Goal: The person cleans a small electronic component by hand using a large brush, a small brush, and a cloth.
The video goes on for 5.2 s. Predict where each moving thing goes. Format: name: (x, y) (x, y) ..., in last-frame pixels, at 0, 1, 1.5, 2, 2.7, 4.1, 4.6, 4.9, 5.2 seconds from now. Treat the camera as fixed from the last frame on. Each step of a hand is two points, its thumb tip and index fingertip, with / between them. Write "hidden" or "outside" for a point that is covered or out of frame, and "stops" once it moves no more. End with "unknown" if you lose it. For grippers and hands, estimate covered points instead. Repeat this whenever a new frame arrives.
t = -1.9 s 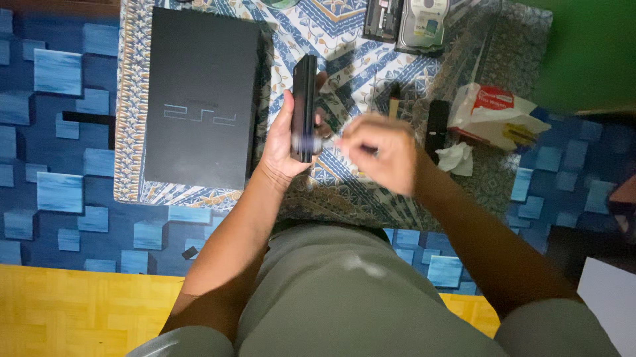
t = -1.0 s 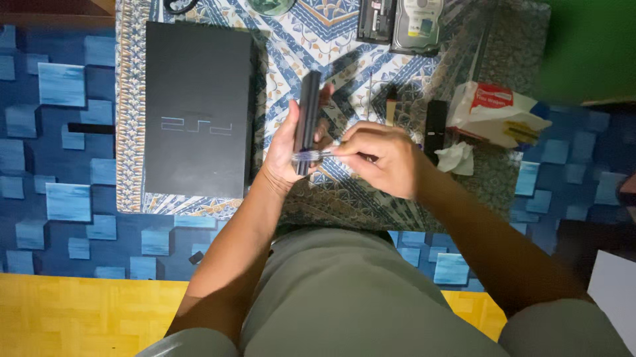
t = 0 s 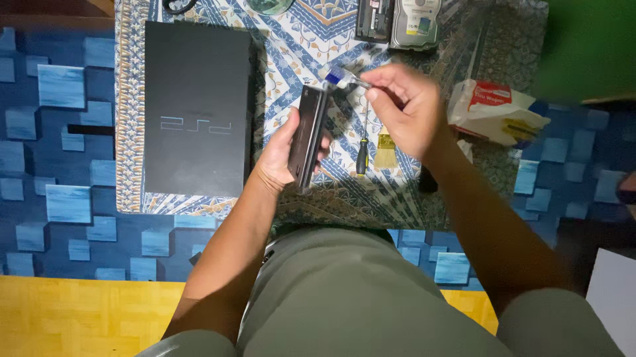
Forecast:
black PS2 network adapter: (309, 138) (302, 122) (300, 107) (302, 100) (296, 107) (315, 117) (319, 124) (316, 118) (315, 115)
blue toothbrush: (370, 87) (358, 88) (346, 154) (349, 151) (404, 117) hidden (406, 127) stops
wooden-handled paintbrush: (386, 137) (386, 137) (386, 137) (386, 137) (386, 137) (354, 74) (346, 71) (380, 70) (380, 101)
left hand: (291, 110)/(322, 123) (286, 102)/(323, 91) (283, 98)/(316, 90) (280, 98)/(301, 92) (260, 104)/(294, 95) (283, 114)/(308, 105) (287, 113)/(310, 104) (286, 111)/(313, 104) (284, 108)/(315, 103)
right hand: (371, 95)/(364, 85) (350, 91)/(347, 81) (346, 161)/(338, 152) (347, 156)/(342, 149) (390, 122)/(402, 114) (336, 82)/(335, 68) (333, 83)/(335, 67) (355, 81)/(360, 65) (362, 110)/(363, 97)

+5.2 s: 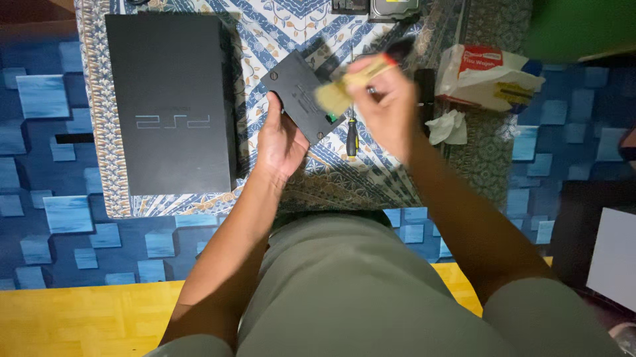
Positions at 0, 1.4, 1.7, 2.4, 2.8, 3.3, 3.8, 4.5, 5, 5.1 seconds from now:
black PS2 network adapter: (302, 97) (316, 120) (308, 110) (308, 115) (315, 118) (317, 118) (319, 128) (317, 125) (311, 121) (310, 121)
wooden-handled paintbrush: (364, 75) (360, 99) (348, 109) (364, 95) (355, 96) (332, 114) (368, 58) (321, 133) (317, 126) (328, 106)
left hand: (269, 93)/(302, 84) (296, 97)/(317, 107) (290, 93)/(322, 99) (270, 85)/(325, 93) (276, 86)/(329, 97) (281, 94)/(311, 105) (281, 91)/(338, 95) (280, 92)/(324, 112) (276, 90)/(319, 97) (275, 87)/(316, 96)
right hand: (348, 87)/(348, 73) (342, 112)/(341, 95) (338, 121)/(334, 107) (346, 108)/(345, 93) (342, 110)/(341, 95) (326, 125)/(320, 116) (341, 71)/(340, 58) (326, 133)/(326, 135) (312, 131)/(312, 123) (318, 116)/(316, 107)

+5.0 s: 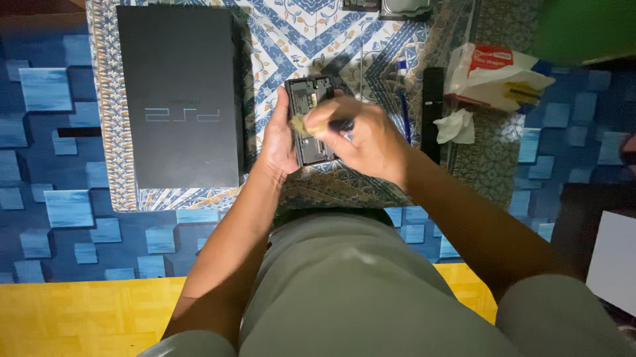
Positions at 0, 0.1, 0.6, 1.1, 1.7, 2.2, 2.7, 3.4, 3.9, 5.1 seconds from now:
black PS2 network adapter: (313, 120) (312, 120) (315, 119) (310, 121) (306, 119) (308, 107) (312, 103) (301, 87) (300, 87) (315, 101)
wooden-handled paintbrush: (320, 124) (331, 104) (349, 54) (349, 44) (350, 54) (335, 84) (327, 88) (340, 99) (328, 112) (316, 67)
left hand: (278, 88)/(322, 96) (277, 85)/(319, 95) (279, 83)/(330, 87) (272, 84)/(328, 85) (269, 82)/(326, 88) (277, 82)/(313, 82) (281, 85)/(314, 87) (273, 76)/(304, 74) (272, 78)/(307, 74) (285, 86)/(314, 85)
right hand: (315, 129)/(315, 121) (321, 114)/(319, 105) (321, 76)/(329, 52) (335, 53)/(346, 35) (332, 70)/(334, 56) (324, 95)/(321, 81) (317, 106)/(316, 88) (326, 111)/(326, 94) (314, 124)/(314, 108) (303, 86)/(301, 68)

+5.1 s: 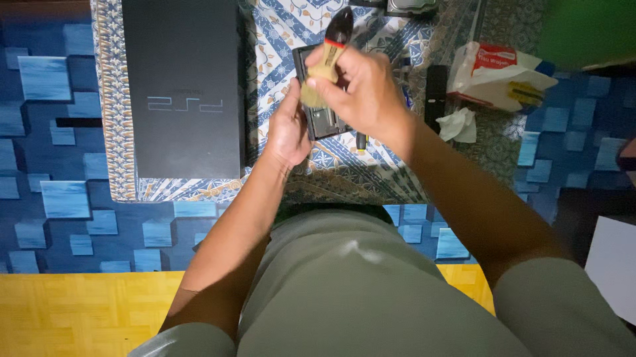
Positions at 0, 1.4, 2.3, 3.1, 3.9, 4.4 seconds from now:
black PS2 network adapter: (322, 97) (321, 101) (306, 90) (293, 82) (297, 78) (300, 81)
wooden-handled paintbrush: (327, 61) outside (361, 54) (348, 86) (324, 102) (315, 109)
left hand: (292, 80)/(322, 80) (294, 85)/(324, 82) (277, 78)/(309, 77) (264, 72)/(304, 67) (272, 72)/(308, 65) (272, 77)/(303, 75)
right hand: (313, 80)/(312, 62) (352, 19)/(356, 2) (341, 83)/(341, 65) (339, 111)/(337, 97) (322, 116)/(322, 101) (313, 124)/(312, 107)

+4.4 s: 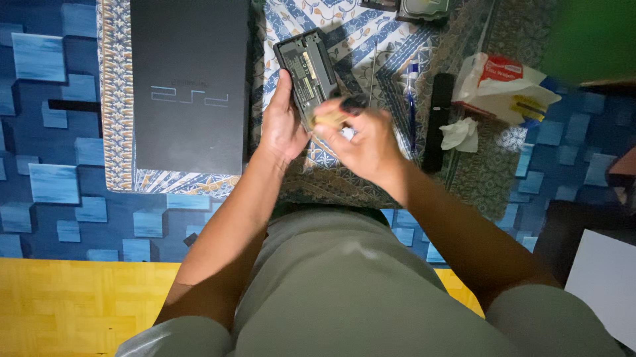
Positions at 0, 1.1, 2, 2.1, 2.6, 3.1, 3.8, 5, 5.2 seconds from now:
black PS2 network adapter: (308, 79) (290, 104) (285, 110) (290, 116) (328, 111) (326, 110) (329, 101) (330, 82) (330, 80)
wooden-handled paintbrush: (335, 115) (400, 98) (404, 108) stops
crumpled white tissue: (459, 135) (459, 135) (465, 130) (459, 127) (448, 108) (379, 94) (362, 73) (314, 119) (307, 133)
left hand: (280, 73)/(311, 73) (268, 93)/(289, 87) (258, 102)/(286, 102) (264, 107)/(291, 105) (302, 104)/(335, 100) (296, 97)/(335, 95) (294, 86)/(339, 84) (296, 76)/(332, 78) (296, 75)/(332, 78)
right hand: (321, 125)/(321, 108) (380, 114)/(392, 102) (437, 133)/(460, 117) (437, 129)/(453, 117) (413, 101)/(419, 86) (357, 104)/(360, 74) (354, 71)/(350, 52) (320, 121)/(309, 108) (320, 144)/(306, 127)

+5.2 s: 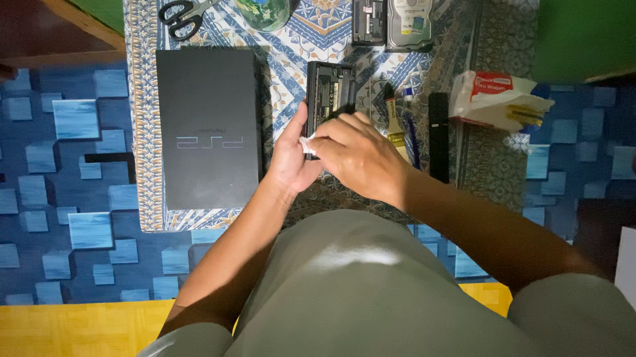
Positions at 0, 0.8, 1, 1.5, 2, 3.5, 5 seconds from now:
black PS2 network adapter: (330, 107) (327, 98) (327, 99) (327, 104) (333, 114) (315, 107) (323, 98)
crumpled white tissue: (308, 145) (311, 129) (312, 145) (321, 127) (344, 63) (320, 158) (354, 116)
left hand: (300, 107)/(332, 105) (283, 94)/(320, 75) (271, 97)/(318, 77) (276, 98)/(324, 80) (306, 109)/(326, 90) (306, 101)/(303, 73) (292, 90)/(330, 87)
right hand: (325, 160)/(311, 147) (311, 137)/(304, 124) (313, 152)/(309, 144) (319, 132)/(313, 123) (335, 64)/(337, 53) (328, 168)/(316, 151) (352, 116)/(349, 105)

